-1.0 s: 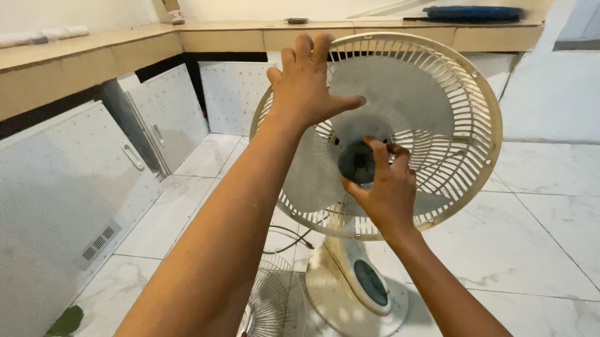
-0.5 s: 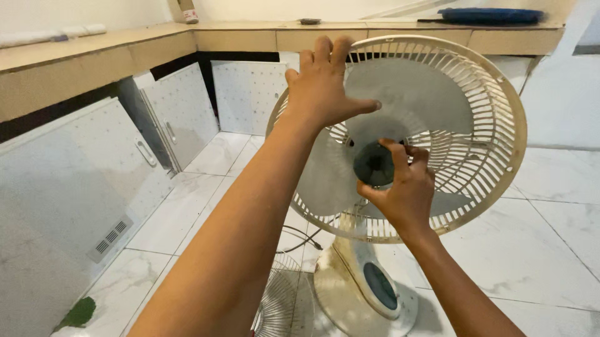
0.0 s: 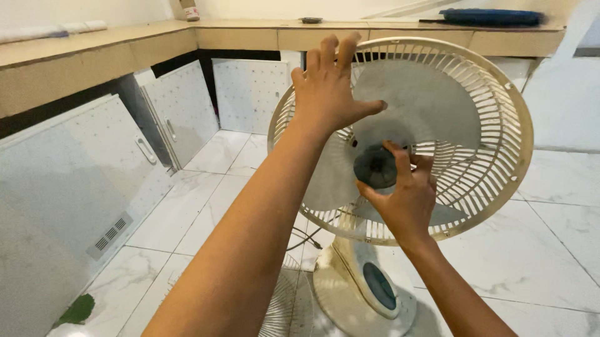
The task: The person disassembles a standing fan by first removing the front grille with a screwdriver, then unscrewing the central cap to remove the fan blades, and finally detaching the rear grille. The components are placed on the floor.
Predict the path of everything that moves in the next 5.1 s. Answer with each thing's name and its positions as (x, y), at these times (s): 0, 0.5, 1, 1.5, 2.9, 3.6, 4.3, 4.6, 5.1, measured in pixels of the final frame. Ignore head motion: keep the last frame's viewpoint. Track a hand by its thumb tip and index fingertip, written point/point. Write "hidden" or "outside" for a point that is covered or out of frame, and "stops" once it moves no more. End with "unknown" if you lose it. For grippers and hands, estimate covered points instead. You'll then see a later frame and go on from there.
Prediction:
grey fan blades with dark hub: (377, 164) (380, 162) (388, 163) (388, 163) (388, 163) (388, 163) (405, 156) stops
small white blade cap: hidden hidden hidden hidden (301, 192) (406, 165) (410, 166) stops
left hand: (378, 111)/(354, 35) (370, 159)/(373, 97) (322, 180)/(329, 123) (219, 292)/(215, 248) (299, 243)/(280, 185) (382, 198)/(375, 142) (394, 177)/(403, 125) (395, 177)/(404, 125) (395, 178)/(398, 126)
right hand: (360, 184)/(387, 144) (365, 177)/(401, 127) (322, 182)/(342, 122) (221, 295)/(222, 248) (294, 203)/(299, 183) (397, 175)/(414, 157) (402, 164)/(417, 168) (404, 167)/(420, 163) (404, 173)/(410, 155)

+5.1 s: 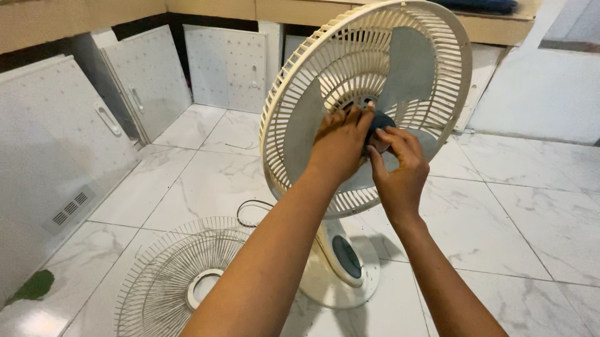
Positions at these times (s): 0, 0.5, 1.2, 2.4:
grey fan blades with dark hub: (377, 131) (378, 132) (377, 133) (367, 150)
small white blade cap: (379, 142) (378, 141) outside hidden
cream standing fan with rear grille: (361, 127) (361, 127) (362, 130) (341, 188)
left hand: (365, 155)/(370, 103) (361, 159)/(369, 104) (362, 159)/(369, 101) (284, 253)/(304, 206)
right hand: (373, 149)/(379, 130) (392, 134)/(387, 151) (384, 170)/(385, 163) (248, 289)/(267, 246)

